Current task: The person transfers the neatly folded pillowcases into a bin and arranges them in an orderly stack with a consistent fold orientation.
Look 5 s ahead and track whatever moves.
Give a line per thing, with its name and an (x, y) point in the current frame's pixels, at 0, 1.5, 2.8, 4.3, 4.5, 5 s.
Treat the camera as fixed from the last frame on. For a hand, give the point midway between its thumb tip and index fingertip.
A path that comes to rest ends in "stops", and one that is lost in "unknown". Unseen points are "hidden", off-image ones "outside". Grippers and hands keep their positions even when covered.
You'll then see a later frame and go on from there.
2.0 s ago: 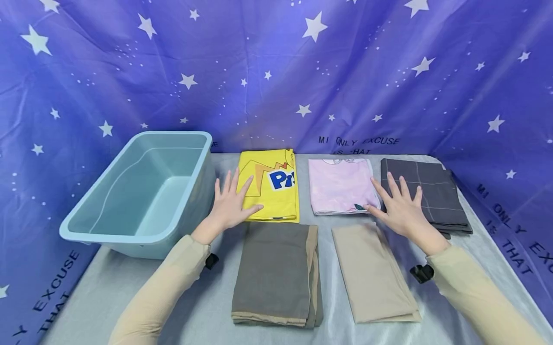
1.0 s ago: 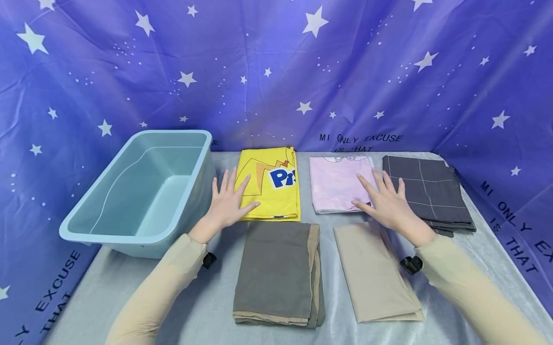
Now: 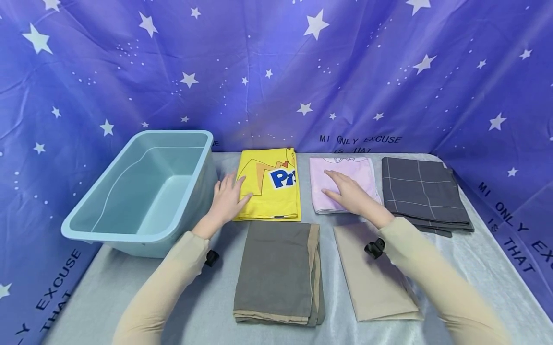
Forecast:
yellow printed pillowcase: (269, 184) (269, 184) (267, 185) (268, 180) (269, 177) (276, 175)
left hand: (251, 185) (243, 178) (243, 185) (249, 174) (250, 171) (255, 166)
right hand: (328, 180) (302, 182) (299, 189) (295, 179) (297, 176) (305, 171)

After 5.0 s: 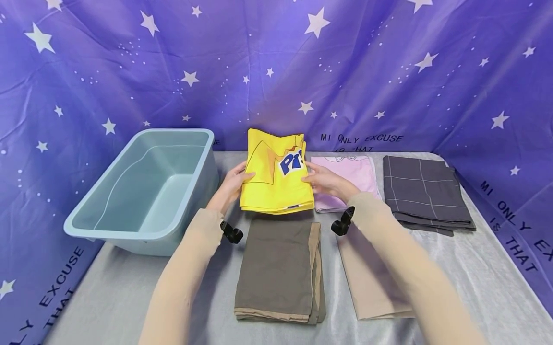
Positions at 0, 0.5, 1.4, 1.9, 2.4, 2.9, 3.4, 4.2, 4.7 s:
yellow printed pillowcase: (276, 173) (281, 170) (280, 166) (263, 162) (240, 161) (218, 162) (195, 159) (166, 170) (154, 174)
left hand: (256, 165) (259, 162) (254, 153) (237, 148) (212, 144) (190, 146) (167, 145) (129, 155) (119, 159)
right hand: (306, 170) (312, 166) (310, 155) (297, 151) (274, 148) (251, 151) (229, 151) (195, 161) (185, 166)

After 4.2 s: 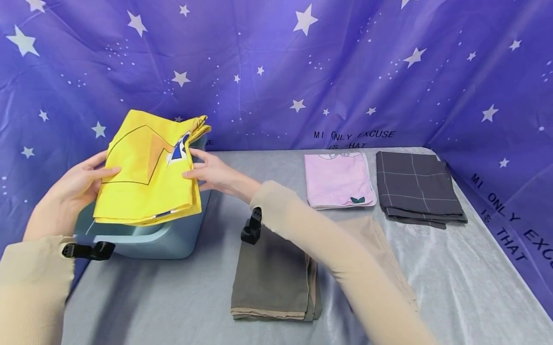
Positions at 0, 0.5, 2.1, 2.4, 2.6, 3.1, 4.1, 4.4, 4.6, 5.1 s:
yellow printed pillowcase: (151, 170) (138, 174) (134, 177) (134, 178) (154, 200) stops
left hand: (119, 158) (108, 162) unknown
right hand: (186, 161) (176, 167) (169, 173) (168, 174) (168, 177) (192, 173) (251, 168) (269, 168) (281, 168) (314, 171)

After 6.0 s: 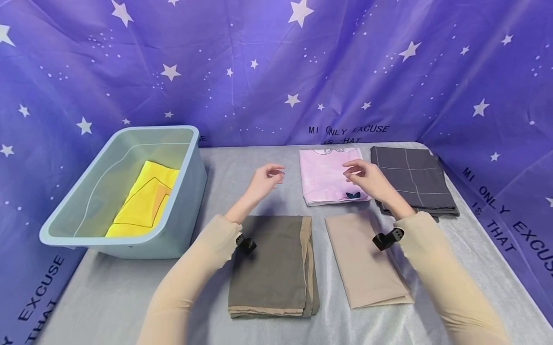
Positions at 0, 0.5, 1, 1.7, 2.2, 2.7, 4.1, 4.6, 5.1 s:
pink printed pillowcase: (334, 175) (334, 175) (334, 175) (334, 175) (334, 176) (334, 176) (330, 170) (324, 172) (316, 173)
left hand: (287, 172) (298, 173) (307, 173) (309, 176) (307, 180) (310, 182) (306, 174) (299, 176) (288, 178)
right hand: (351, 170) (365, 169) (369, 167) (369, 169) (370, 173) (368, 176) (361, 168) (357, 171) (350, 173)

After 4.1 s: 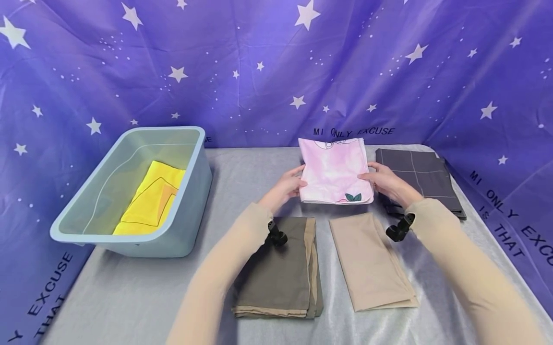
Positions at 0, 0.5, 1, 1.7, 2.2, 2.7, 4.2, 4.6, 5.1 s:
pink printed pillowcase: (335, 172) (329, 173) (321, 175) (304, 179) (287, 181) (267, 176) (191, 168) (171, 169) (145, 172)
left hand: (310, 175) (303, 177) (293, 179) (271, 183) (255, 186) (233, 184) (150, 175) (129, 172) (104, 174)
right hand: (366, 170) (362, 173) (355, 175) (338, 178) (323, 177) (303, 171) (228, 161) (210, 162) (188, 165)

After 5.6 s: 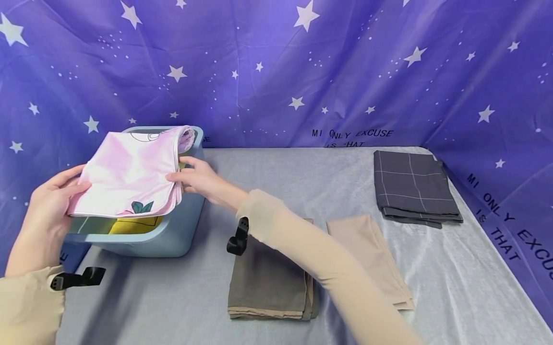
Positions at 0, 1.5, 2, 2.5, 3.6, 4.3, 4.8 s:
pink printed pillowcase: (131, 173) (152, 206) stops
left hand: (90, 175) (105, 181) (140, 177) (176, 177) (268, 181) (313, 187) (346, 190)
right hand: (173, 167) (191, 185) (218, 181) (249, 179) (326, 180) (374, 188) (401, 192)

